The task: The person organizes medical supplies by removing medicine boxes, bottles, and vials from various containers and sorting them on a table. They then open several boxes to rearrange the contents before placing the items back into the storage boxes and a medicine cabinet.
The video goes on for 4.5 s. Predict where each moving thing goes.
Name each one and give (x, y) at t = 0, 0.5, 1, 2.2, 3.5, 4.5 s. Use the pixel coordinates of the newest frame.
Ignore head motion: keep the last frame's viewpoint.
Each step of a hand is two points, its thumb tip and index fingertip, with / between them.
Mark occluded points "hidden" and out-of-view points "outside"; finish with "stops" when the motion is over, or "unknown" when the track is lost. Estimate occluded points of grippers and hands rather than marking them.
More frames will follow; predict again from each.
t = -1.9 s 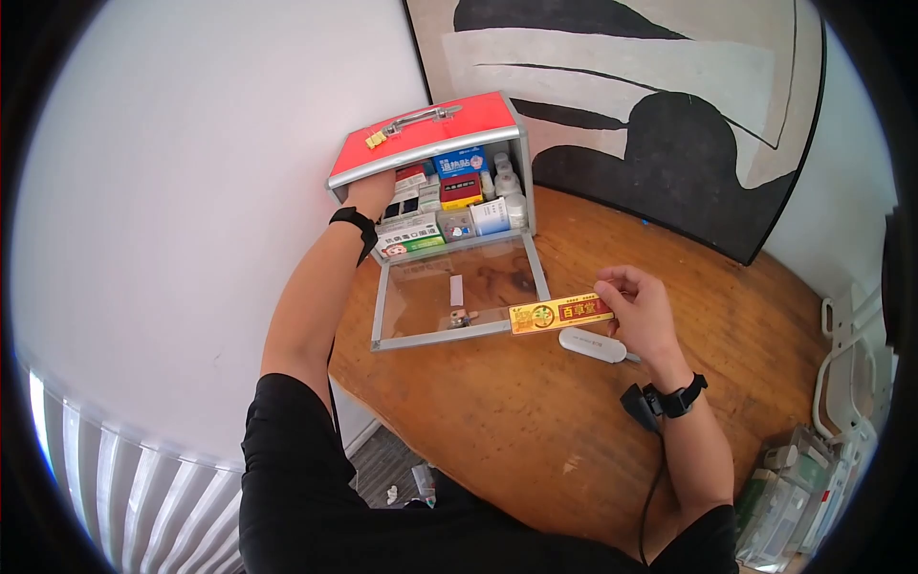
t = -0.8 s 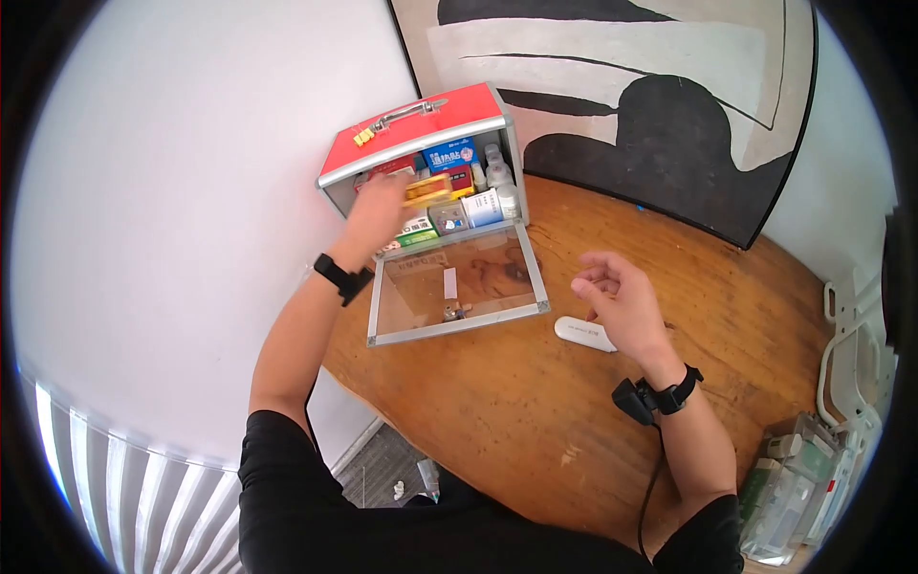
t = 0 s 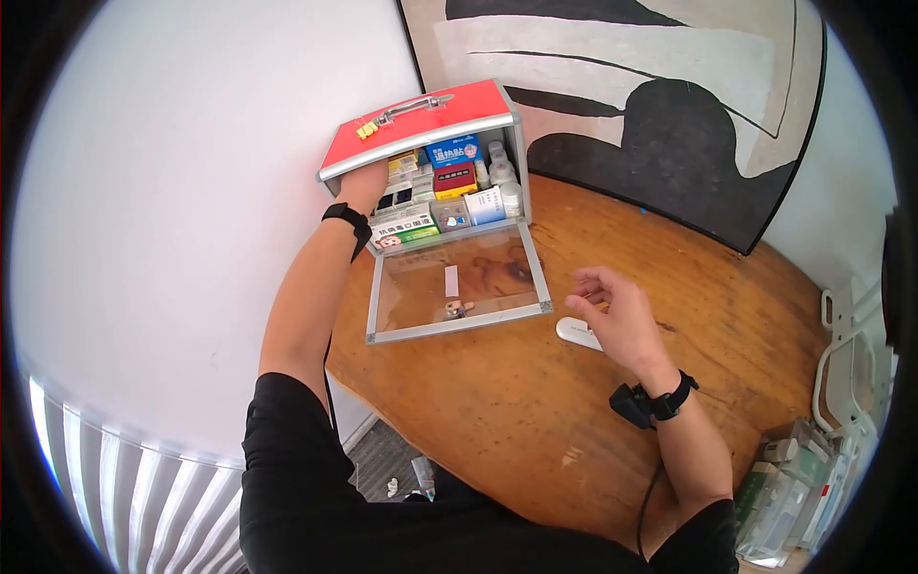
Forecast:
white oblong case: (588, 334) (587, 333) (599, 358) (623, 505) (599, 566) (591, 541)
left hand: (382, 162)/(380, 147) (405, 211)/(409, 191) (543, 399)/(544, 359) (606, 521)/(631, 489) outside/(607, 540) (578, 559)/(607, 526)
right hand: (571, 299)/(578, 279) (583, 341)/(593, 314) (587, 372)/(603, 348) (636, 498)/(626, 503) (645, 573)/(633, 572) (638, 537)/(617, 536)

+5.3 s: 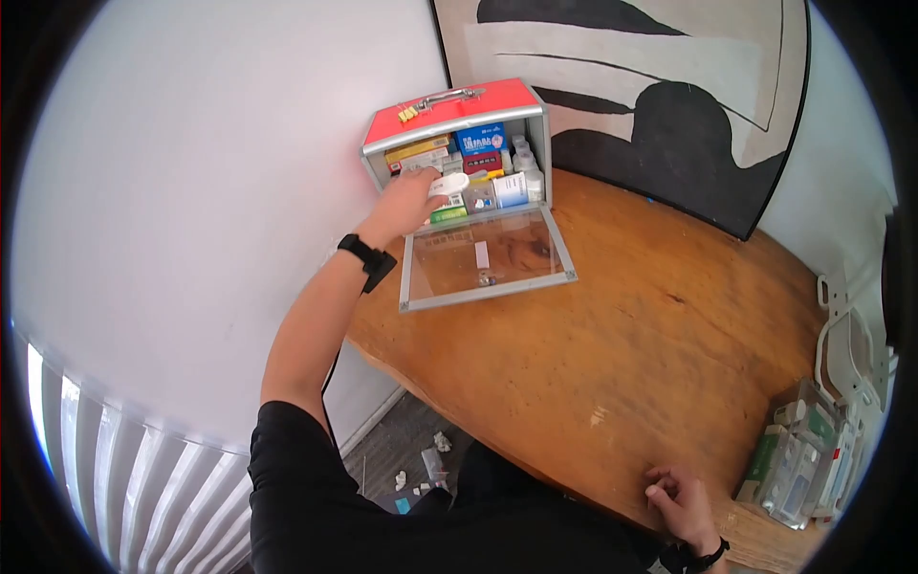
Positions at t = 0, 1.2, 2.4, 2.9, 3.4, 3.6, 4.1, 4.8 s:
gray translucent lidded box: (790, 456) (790, 456) (790, 456) (790, 456) (793, 458) (791, 425) (627, 245) (662, 232)
clear open bin with red cross: (839, 459) (839, 459) (839, 459) (839, 459) (839, 459) (839, 459) (839, 457) (795, 441)
left hand: (443, 203)/(437, 182) (457, 228)/(454, 181) (411, 149)/(397, 127) (405, 143)/(398, 122) (740, 527)/(797, 476) (727, 491)/(781, 439) (586, 278)/(600, 227) (558, 256)/(582, 206)
right hand: (651, 491)/(651, 479) (638, 490)/(640, 477) (445, 164)/(452, 169) (720, 540)/(736, 518) (803, 502)/(795, 497) (779, 483)/(779, 474) unknown

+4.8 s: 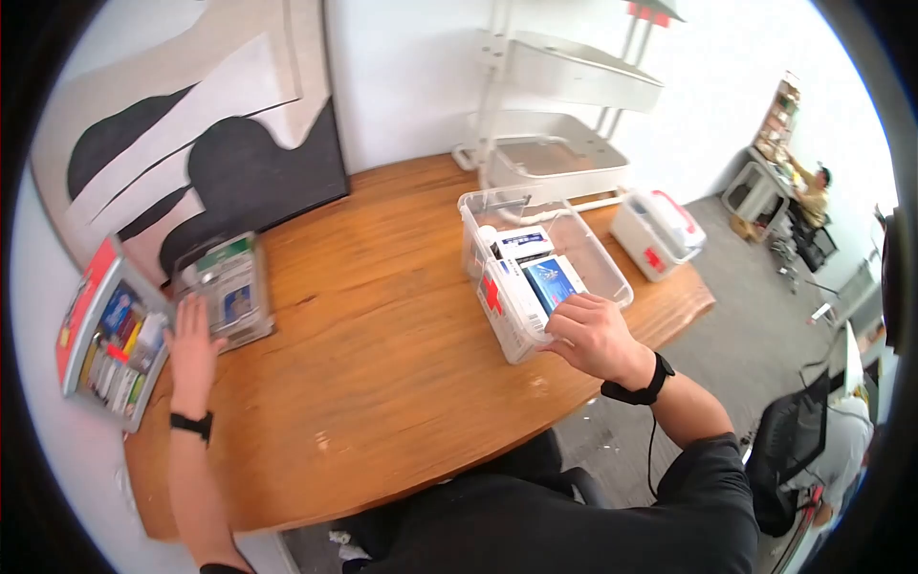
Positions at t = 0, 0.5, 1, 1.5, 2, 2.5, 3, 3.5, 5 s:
gray translucent lidded box: (225, 290) (225, 290) (225, 290) (225, 290) (225, 290) (216, 278) (206, 286) (206, 283) (208, 278)
clear open bin with red cross: (539, 273) (355, 224) (332, 222) (384, 213) (359, 212) (341, 203) (329, 210) (323, 213) (319, 216)
left hand: (208, 354)/(190, 303) (230, 333)/(208, 290) (239, 309)/(220, 268) unknown
right hand: (544, 347)/(558, 333) (329, 287)/(331, 271) (293, 303)/(310, 269) (434, 220)/(442, 162) (410, 220)/(407, 162) (388, 214)/(396, 162) (383, 211)/(376, 175) (377, 213)/(369, 179) (376, 214)/(369, 179)

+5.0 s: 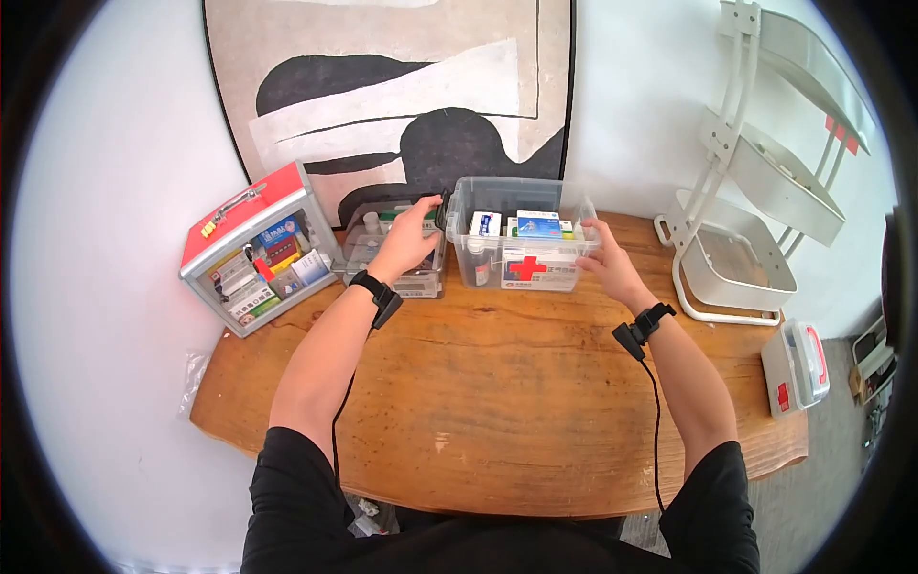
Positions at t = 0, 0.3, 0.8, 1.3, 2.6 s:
white first aid box with red handle: (795, 367) (795, 367) (795, 367) (791, 370) (723, 367)
left hand: (439, 233)/(439, 199) (431, 246)/(431, 211) (401, 293)/(403, 238) stops
right hand: (580, 260)/(585, 224) (568, 264)/(575, 223) (682, 348)/(692, 312) (815, 375)/(829, 383) (761, 362)/(768, 332)

